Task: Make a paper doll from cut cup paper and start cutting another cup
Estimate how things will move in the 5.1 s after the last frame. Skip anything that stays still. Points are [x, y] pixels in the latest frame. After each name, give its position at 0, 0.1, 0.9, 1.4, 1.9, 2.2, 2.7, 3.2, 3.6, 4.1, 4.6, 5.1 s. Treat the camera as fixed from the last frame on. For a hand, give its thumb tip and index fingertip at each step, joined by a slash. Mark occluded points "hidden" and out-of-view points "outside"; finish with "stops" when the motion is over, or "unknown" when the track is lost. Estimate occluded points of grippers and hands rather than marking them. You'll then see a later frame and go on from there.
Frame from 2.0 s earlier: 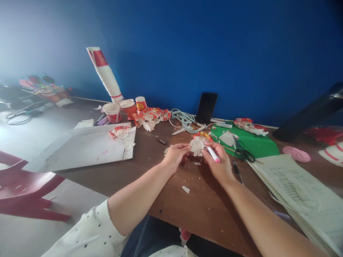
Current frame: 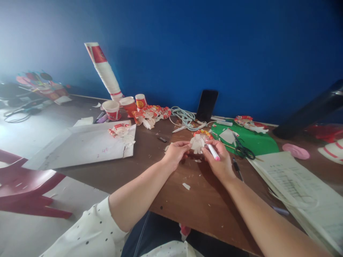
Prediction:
white paper doll body cutout: [197, 143] [197, 144] [198, 143] [198, 143] [197, 144] [197, 144] [197, 143] [197, 142] [199, 142] [200, 142] [188, 135] [188, 137]
white marker with pink end: [213, 152] [213, 152] [213, 152] [213, 152] [213, 152] [213, 153] [214, 151] [217, 151] [216, 151] [217, 151] [222, 147] [227, 140]
left hand: [193, 144]/[192, 145] [194, 144]/[192, 144] [194, 144]/[192, 145] [194, 144]/[192, 145] [193, 144]/[192, 145] [192, 144]/[192, 145] [192, 144]/[192, 144] [190, 143]/[191, 142] [192, 144]/[192, 143] [191, 141]/[192, 141] [185, 137]/[183, 139] [185, 138]/[183, 141]
right hand: [202, 148]/[206, 144] [202, 148]/[206, 144] [202, 148]/[206, 143] [202, 148]/[206, 144] [201, 148]/[206, 144] [202, 148]/[207, 144] [204, 146]/[208, 143] [207, 144]/[210, 142] [205, 146]/[209, 142] [206, 145]/[211, 142] [212, 143]/[219, 137] [218, 144]/[233, 130]

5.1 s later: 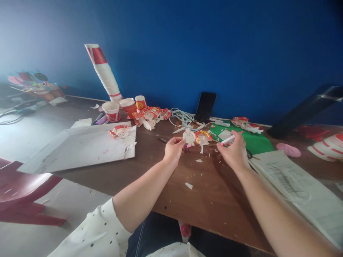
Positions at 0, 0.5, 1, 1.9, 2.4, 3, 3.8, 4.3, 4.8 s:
white paper doll body cutout: [189, 137] [191, 138] [190, 138] [189, 138] [188, 134] [187, 134] [195, 148] [192, 149] [190, 148]
paper doll head with red and yellow curls: [203, 138] [203, 138] [203, 138] [201, 138] [204, 135] [207, 134] [199, 135] [194, 133] [193, 133]
left hand: [186, 139]/[184, 141] [188, 141]/[186, 142] [187, 141]/[186, 142] [186, 140]/[185, 141] [185, 137]/[183, 139] [185, 136]/[181, 138] [196, 142]/[191, 145] [194, 139]/[189, 145] [193, 139]/[188, 143]
right hand: [217, 144]/[231, 130] [221, 144]/[229, 135] [211, 146]/[211, 148] [205, 139]/[206, 133] [209, 136]/[210, 135] [207, 135]/[210, 133] [199, 136]/[201, 135] [194, 139]/[194, 136] [193, 140]/[194, 137]

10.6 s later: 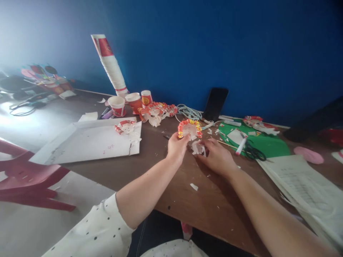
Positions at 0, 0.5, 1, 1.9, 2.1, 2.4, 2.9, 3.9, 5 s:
white paper doll body cutout: [198, 148] [207, 142] stops
paper doll head with red and yellow curls: [190, 130] [197, 140] [203, 152] [201, 153] [202, 155] [204, 159] [201, 154] stops
black ballpoint pen: [238, 169] [238, 169] [238, 169] [243, 182] [245, 180] [258, 173] [247, 160] [222, 163] [220, 163]
left hand: [190, 135]/[188, 134] [195, 145]/[193, 142] [198, 154]/[195, 144] [196, 155]/[194, 144] [198, 157]/[192, 145] [193, 167]/[190, 157] [205, 177]/[204, 171] [203, 176]/[203, 168] [203, 177]/[202, 171]
right hand: [198, 154]/[199, 144] [231, 135]/[231, 132] [242, 146]/[235, 137] [238, 169]/[235, 158] [245, 162]/[239, 158] [250, 167]/[246, 156] [220, 152]/[213, 147] [209, 162]/[207, 157] [208, 162]/[206, 157]

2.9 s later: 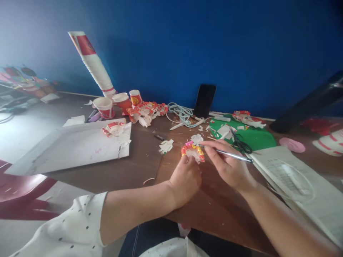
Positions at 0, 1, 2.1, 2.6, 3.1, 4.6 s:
black ballpoint pen: [230, 155] [210, 159] [207, 159] stops
right hand: [208, 149]/[201, 144] [199, 159]/[197, 155] stops

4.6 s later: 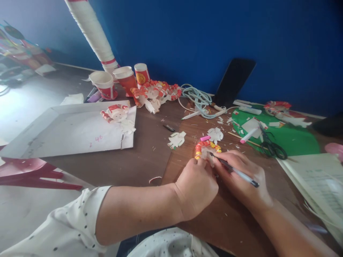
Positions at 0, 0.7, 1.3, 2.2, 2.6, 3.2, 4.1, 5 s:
black ballpoint pen: [235, 171] [235, 171] [234, 171] [235, 171] [235, 171] [234, 170] [251, 174] [240, 173]
right hand: [216, 162]/[215, 155] [216, 162]/[214, 155] [216, 163]/[214, 156] [215, 162]/[214, 156] [216, 162]/[215, 155] [215, 162]/[214, 157] [223, 160]/[224, 155] [219, 163]/[218, 156]

